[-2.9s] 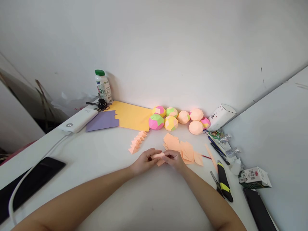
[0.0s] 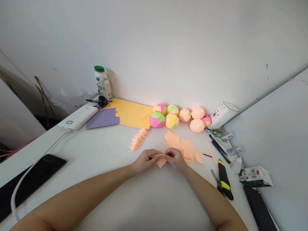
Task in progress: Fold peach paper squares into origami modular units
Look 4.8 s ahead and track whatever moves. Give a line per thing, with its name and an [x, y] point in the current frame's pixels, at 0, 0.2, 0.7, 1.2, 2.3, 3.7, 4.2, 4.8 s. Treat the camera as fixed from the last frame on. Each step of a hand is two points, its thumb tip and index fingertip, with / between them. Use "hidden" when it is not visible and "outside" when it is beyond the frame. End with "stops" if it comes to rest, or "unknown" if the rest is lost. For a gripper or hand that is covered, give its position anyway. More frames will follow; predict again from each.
left hand: [162, 155]/[166, 157] [161, 155]/[166, 157] [161, 155]/[165, 156] [161, 155]/[164, 158] [162, 155]/[161, 156] [161, 153]/[157, 155] [161, 153]/[157, 155] [157, 151]/[155, 153]
right hand: [163, 156]/[164, 156] [163, 155]/[164, 156] [163, 156]/[164, 156] [163, 156]/[164, 157] [163, 155]/[161, 155] stops

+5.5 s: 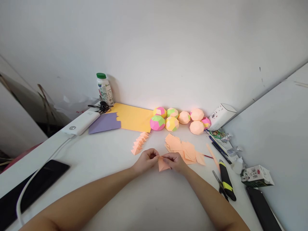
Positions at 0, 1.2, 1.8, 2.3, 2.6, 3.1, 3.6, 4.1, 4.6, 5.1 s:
peach paper square: [163, 164] [162, 162] [161, 161] [161, 161] [161, 164] [161, 163] [161, 162] [161, 161] [163, 159] [162, 156]
left hand: [159, 158]/[158, 158] [160, 156]/[157, 157] [160, 154]/[157, 157] [160, 156]/[157, 157] [162, 158]/[160, 161] [160, 158]/[158, 160] [161, 156]/[158, 158] [160, 155]/[158, 157] [157, 149]/[155, 152] [159, 150]/[156, 148]
right hand: [164, 159]/[160, 158] [164, 158]/[163, 160] [166, 156]/[164, 158] [164, 158]/[164, 160] [163, 160]/[163, 162] [166, 160]/[167, 162] [164, 159]/[165, 161] [166, 155]/[165, 158] [166, 155]/[169, 157] [165, 156]/[166, 155]

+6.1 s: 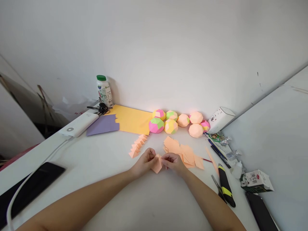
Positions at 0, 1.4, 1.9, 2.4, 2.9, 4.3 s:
left hand: [158, 156]/[155, 157] [160, 163]/[162, 157] [159, 163]/[162, 157] [160, 160]/[160, 156] [159, 160]/[160, 156] [159, 159]/[157, 162]

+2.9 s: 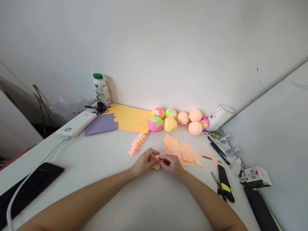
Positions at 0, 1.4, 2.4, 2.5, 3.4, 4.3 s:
peach paper square: [157, 163] [159, 163] [161, 165] [161, 165] [161, 155] [160, 160]
left hand: [158, 158]/[159, 154] [159, 157]/[157, 160] [159, 159]/[157, 162] [159, 159]/[156, 164] [158, 154]/[155, 158] [160, 161]/[161, 156]
right hand: [161, 162]/[157, 160] [161, 160]/[161, 162] [163, 160]/[163, 162] [163, 160]/[164, 162] [162, 159]/[164, 160] [162, 157]/[160, 155]

